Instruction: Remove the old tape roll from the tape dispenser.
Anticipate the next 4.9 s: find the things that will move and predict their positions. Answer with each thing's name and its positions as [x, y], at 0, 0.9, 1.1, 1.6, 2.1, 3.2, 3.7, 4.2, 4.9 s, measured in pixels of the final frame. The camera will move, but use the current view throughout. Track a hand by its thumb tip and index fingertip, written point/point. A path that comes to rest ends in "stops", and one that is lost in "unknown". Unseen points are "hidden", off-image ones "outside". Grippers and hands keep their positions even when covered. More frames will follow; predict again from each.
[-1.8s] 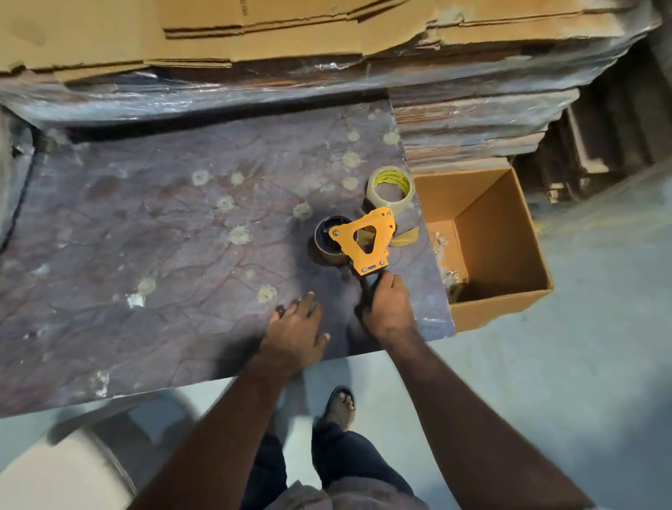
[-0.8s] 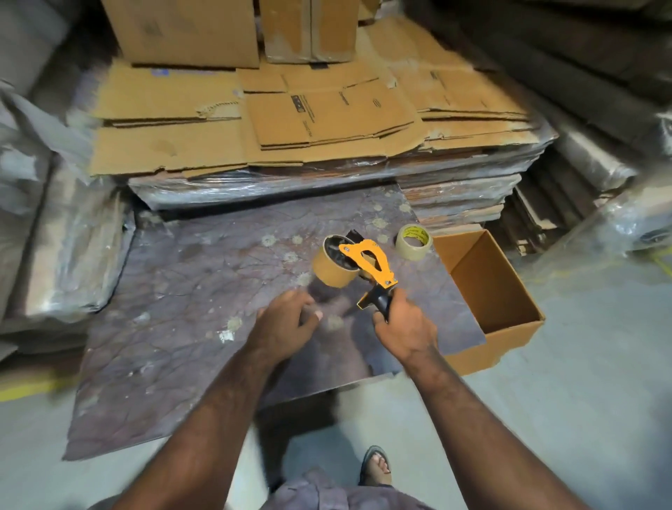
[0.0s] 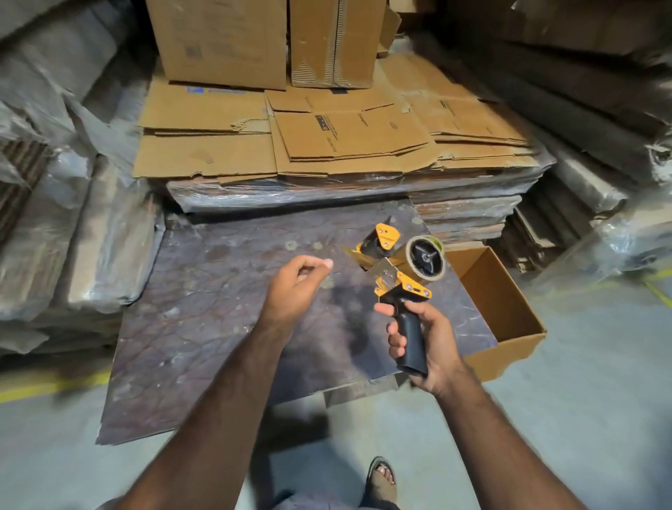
orange tape dispenser: [402, 284] [441, 261] [456, 266] [479, 260] [482, 257] [440, 262] [438, 264] [429, 261] [434, 254]
thin brown tape roll: [421, 259] [477, 224] [497, 229] [519, 225] [510, 234] [465, 229] [467, 232] [451, 232] [461, 225]
left hand: [328, 265]/[328, 271] [370, 237]/[380, 269] [392, 234]/[405, 276] [429, 232]/[423, 242] [479, 250]/[464, 211] [407, 218]/[391, 207] [385, 212]/[381, 203] [411, 264]/[411, 237] [410, 264]/[399, 263]
right hand: [400, 304]/[371, 310] [424, 293]/[436, 297] [436, 298]/[448, 300] [461, 289]/[472, 294] [467, 274]/[473, 285] [431, 286]/[438, 300] [423, 287]/[432, 301] [407, 280]/[414, 293] [419, 276]/[428, 286]

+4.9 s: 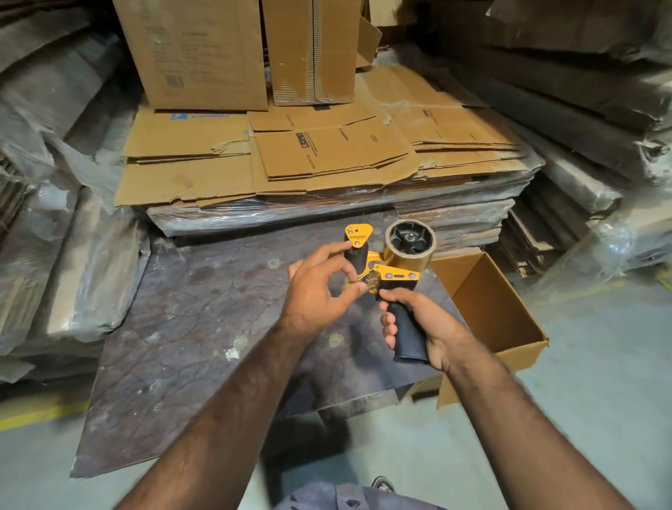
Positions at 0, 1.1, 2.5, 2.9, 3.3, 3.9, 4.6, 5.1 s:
orange tape dispenser: [391, 273] [380, 277] [384, 267] [386, 266] [393, 268] [407, 278] [423, 275] [413, 274]
thin brown tape roll: [410, 244] [396, 232] [386, 219] [383, 217] [392, 219] [415, 232] [429, 230] [414, 232]
left hand: [365, 285]/[354, 284] [395, 224]/[363, 203] [399, 220]/[373, 205] [396, 244]/[375, 195] [406, 226]/[391, 188] [410, 221]/[405, 208] [419, 223]/[407, 217] [407, 221]/[413, 204]
right hand: [377, 297]/[384, 308] [372, 300]/[379, 312] [378, 287]/[391, 295] [379, 287]/[392, 297] [388, 287]/[400, 296] [418, 309]/[421, 314] [431, 299]/[435, 303] [423, 297]/[429, 298]

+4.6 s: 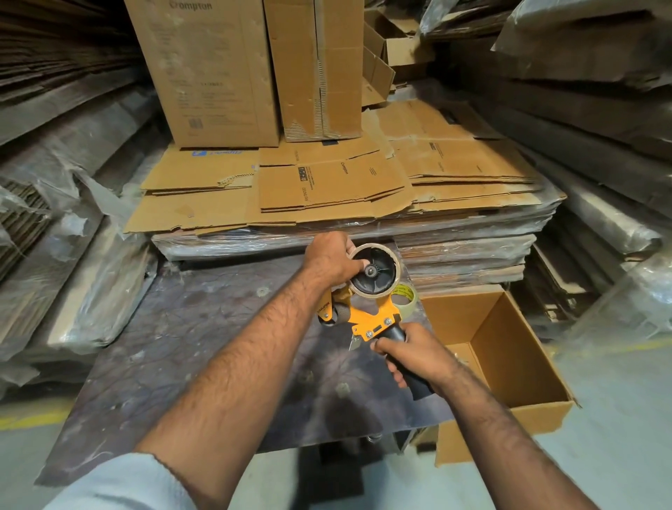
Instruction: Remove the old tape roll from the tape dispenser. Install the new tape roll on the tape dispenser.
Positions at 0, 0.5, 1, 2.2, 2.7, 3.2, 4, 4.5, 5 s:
orange tape dispenser: [370, 318] [361, 315] [337, 316] [285, 312] [346, 312] [399, 294] [446, 285] [436, 306] [400, 313]
thin brown tape roll: [373, 270] [358, 272] [337, 272] [241, 289] [286, 285] [335, 278] [346, 272] stops
clear tape roll with yellow core: [402, 299] [402, 299] [402, 299] [402, 299] hidden hidden [400, 298] [361, 314] [335, 331]
left hand: [367, 262]/[354, 256] [350, 260]/[362, 242] [325, 266]/[318, 253] [239, 289]/[232, 289] [276, 293]/[274, 296] [334, 281]/[326, 282] [386, 316]/[392, 295] [363, 331]/[353, 315] [318, 348]/[328, 336]
right hand: [374, 344]/[382, 349] [367, 341]/[377, 342] [344, 345]/[353, 347] [296, 332]/[311, 325] [334, 340]/[337, 348] [388, 315]/[394, 322] [430, 303]/[436, 309] [419, 324]/[424, 331] [385, 337]/[392, 342]

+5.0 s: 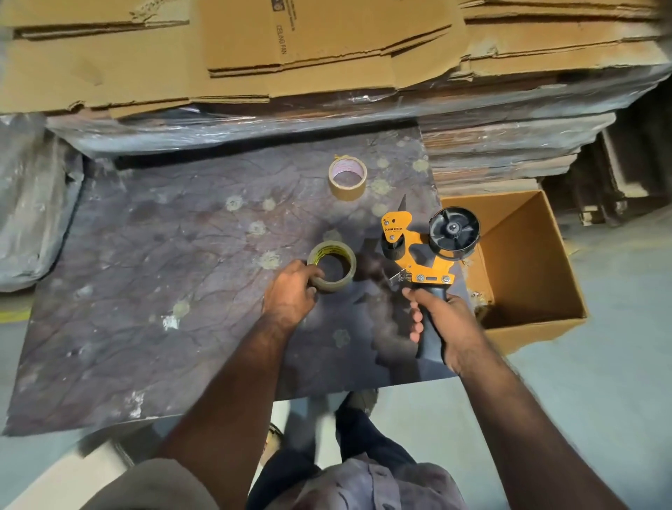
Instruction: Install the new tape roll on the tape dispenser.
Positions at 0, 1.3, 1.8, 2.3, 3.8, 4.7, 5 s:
orange tape dispenser: [427, 263] [402, 266] [395, 265] [391, 262] [388, 268] stops
clear tape roll with yellow core: [332, 266] [335, 255] [336, 252] [337, 255] [317, 252] stops
left hand: [310, 290]/[322, 274] [320, 277]/[317, 279] [319, 278]/[318, 277] [314, 272]/[309, 270] [317, 279]/[304, 275] [312, 280]/[303, 280] [327, 280]/[286, 253]
right hand: [403, 294]/[413, 307] [386, 296]/[396, 308] [381, 295]/[390, 306] [376, 292]/[384, 302] [373, 298]/[382, 309] stops

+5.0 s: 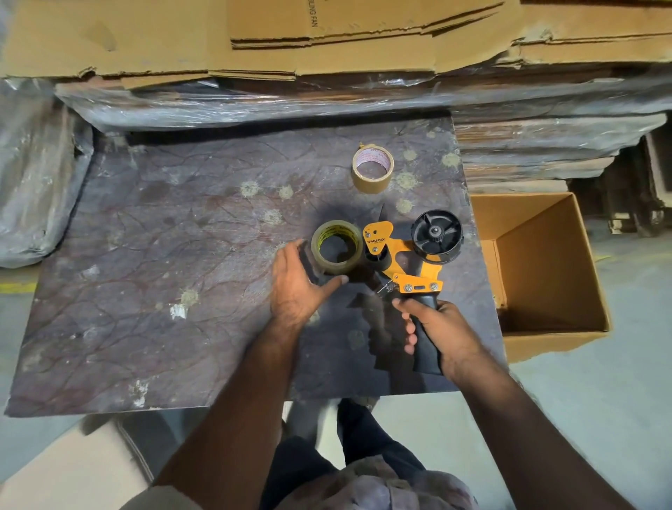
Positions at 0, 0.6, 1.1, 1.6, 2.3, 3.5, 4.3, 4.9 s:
orange tape dispenser: [414, 272] [402, 281] [306, 337] [287, 377] [312, 348] [347, 291] [329, 302] [343, 311]
clear tape roll with yellow core: [336, 247] [333, 174] [336, 265] [311, 308] [332, 274] [307, 214] [366, 217] [415, 256]
left hand: [346, 278]/[304, 246] [361, 214]/[307, 145] [357, 342]/[314, 183] [335, 398]/[286, 220] [347, 371]/[296, 215] [257, 264]/[289, 213] [315, 276]/[286, 233] [314, 272]/[298, 271]
right hand: [394, 303]/[404, 316] [376, 319]/[382, 332] [263, 365]/[273, 390] [254, 412]/[249, 438] [286, 389]/[292, 398] [326, 330]/[360, 319] [302, 353]/[302, 354] [281, 361]/[306, 363]

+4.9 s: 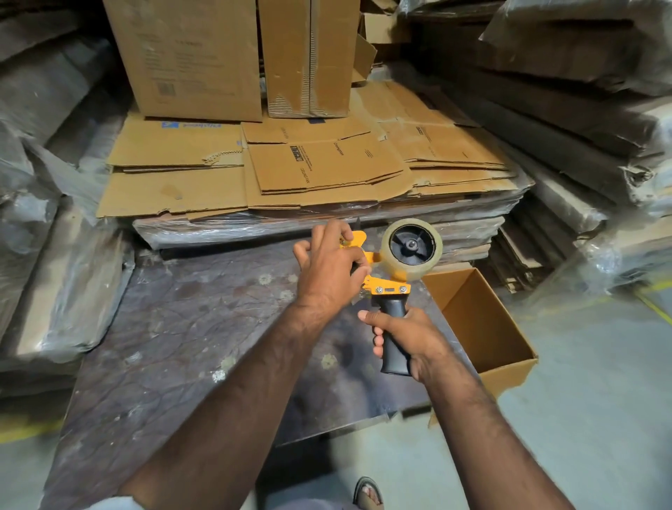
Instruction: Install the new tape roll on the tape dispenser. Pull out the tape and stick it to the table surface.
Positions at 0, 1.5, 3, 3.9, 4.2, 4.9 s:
orange tape dispenser: [385, 282] [412, 280] [397, 283] [393, 288] [395, 291] [370, 311]
clear tape roll with yellow core: [411, 248] [430, 256] [407, 261] [405, 260] [408, 262] [341, 328]
left hand: [368, 269]/[361, 269] [358, 282]/[352, 274] [357, 239]/[360, 226] [359, 279]/[343, 240] [359, 279]/[349, 242] [303, 288]/[314, 306]
right hand: [358, 317]/[370, 318] [389, 313]/[401, 315] [384, 320]/[399, 321] [373, 326]/[379, 324] [375, 329]/[382, 329] [404, 336]/[411, 323]

